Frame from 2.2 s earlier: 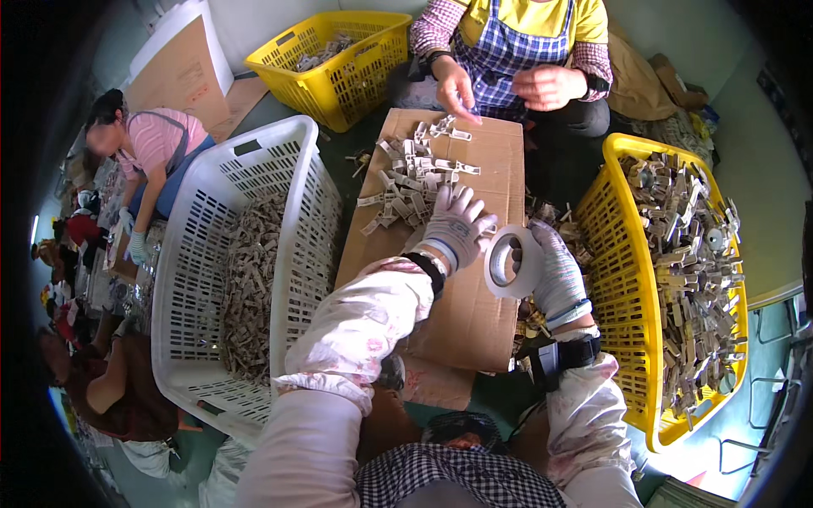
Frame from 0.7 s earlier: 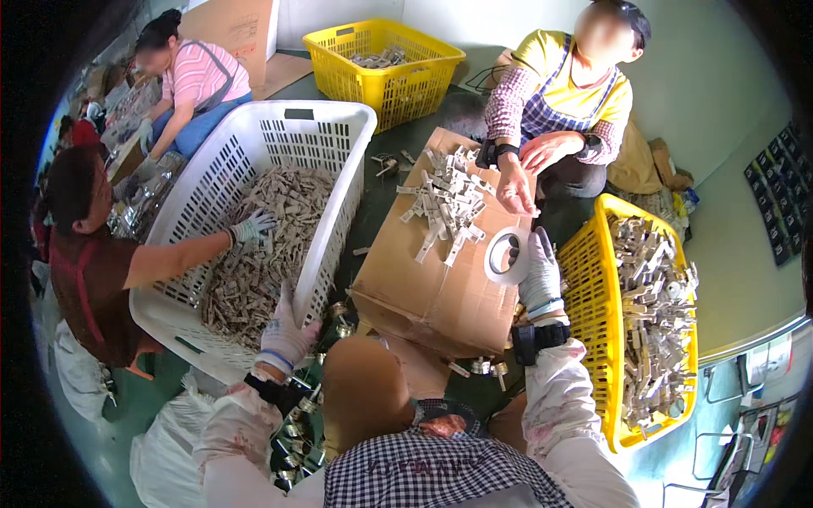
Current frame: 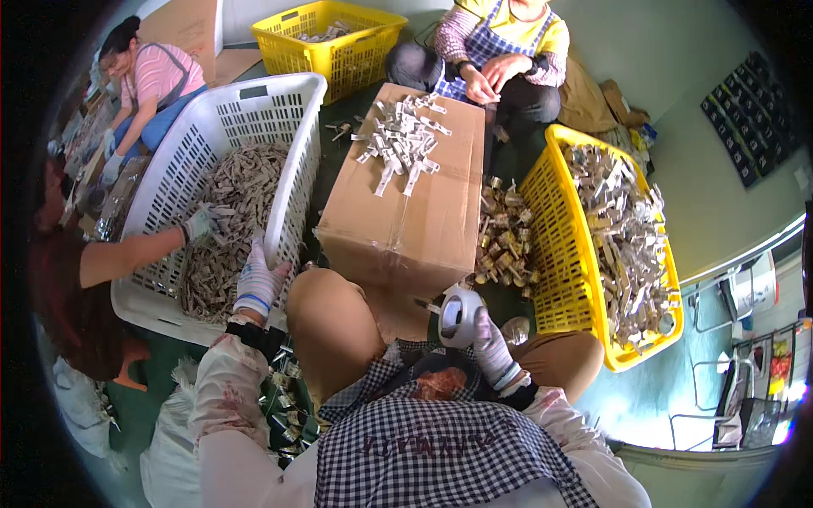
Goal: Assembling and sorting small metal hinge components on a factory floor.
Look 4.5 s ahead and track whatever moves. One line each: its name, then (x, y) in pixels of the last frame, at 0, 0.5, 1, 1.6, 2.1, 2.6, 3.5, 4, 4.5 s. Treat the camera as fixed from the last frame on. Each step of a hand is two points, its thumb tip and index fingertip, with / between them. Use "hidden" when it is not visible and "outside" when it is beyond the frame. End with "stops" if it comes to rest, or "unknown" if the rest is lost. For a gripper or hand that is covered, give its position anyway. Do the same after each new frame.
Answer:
roll of tape: (459, 317) (448, 308) (455, 301) (460, 301) (447, 307) (450, 302) (436, 307) (442, 303) (446, 307)
handful of metal hinge pieces: hidden hidden hidden hidden hidden hidden (195, 267) (229, 174) (361, 140)
left hand: (279, 267)/(252, 231) (276, 266)/(253, 232) (271, 269)/(254, 237) (239, 240)/(220, 228) (260, 283)/(242, 271) (293, 304)/(281, 290) (209, 266)/(205, 258) (243, 167)/(245, 135) (369, 134)/(375, 124)
right hand: (474, 310)/(460, 299) (446, 296)/(459, 283) (449, 292)/(460, 281) (465, 280)/(465, 281) (451, 291)/(455, 285) (451, 286)/(456, 284) (436, 294)/(445, 283) (436, 293)/(445, 284) (439, 299)/(451, 291)

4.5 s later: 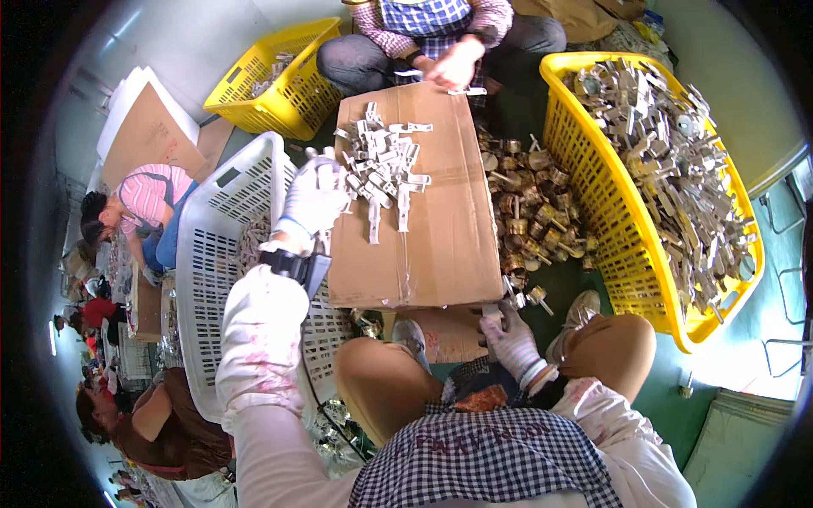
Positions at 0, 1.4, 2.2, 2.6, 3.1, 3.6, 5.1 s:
handful of metal hinge pieces: (324, 197) (373, 212) (373, 212) (373, 212) (373, 212) hidden hidden
left hand: (329, 186)/(329, 171) (459, 296)/(446, 288) (484, 315)/(479, 298) (489, 306)/(492, 299) (489, 305)/(494, 297) (506, 304)/(512, 300) (518, 276)/(520, 269)
right hand: (481, 322)/(495, 303) (472, 319)/(487, 299) (473, 334)/(485, 321) (476, 339)/(487, 316) (540, 304)/(552, 282) (394, 330)/(384, 319) (581, 233)/(580, 211)

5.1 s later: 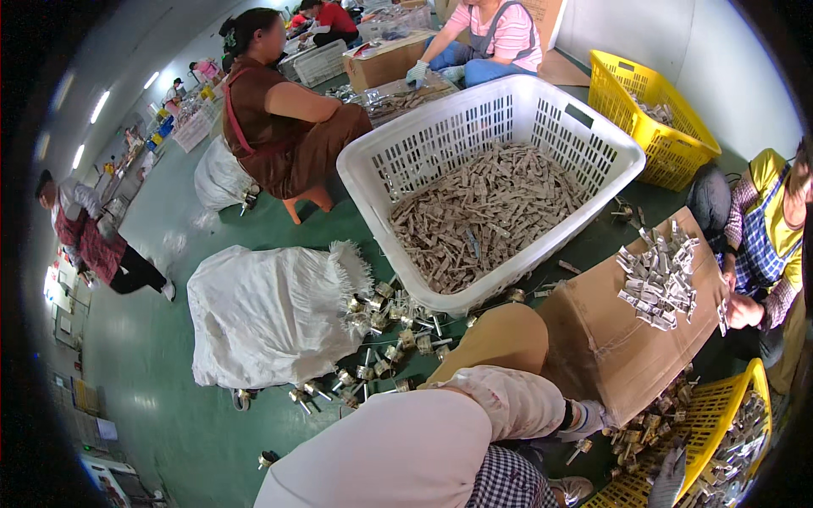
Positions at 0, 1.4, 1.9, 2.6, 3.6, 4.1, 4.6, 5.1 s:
small dark cutting tool: (680, 451) (617, 424) (616, 426) (605, 427) (593, 442) (592, 434) hidden hidden
left hand: (587, 421)/(591, 420) (588, 418)/(586, 418) (590, 418)/(593, 417) (563, 426)/(579, 424) (571, 417)/(574, 412) (574, 417)/(580, 418) (561, 407)/(566, 407) (566, 406)/(571, 406)
right hand: (659, 454)/(670, 443) (609, 431)/(612, 424) (609, 433)/(613, 426) (598, 430)/(601, 417) (589, 440)/(593, 431) (586, 441)/(590, 431) (578, 441)/(586, 432) (575, 439)/(583, 434)

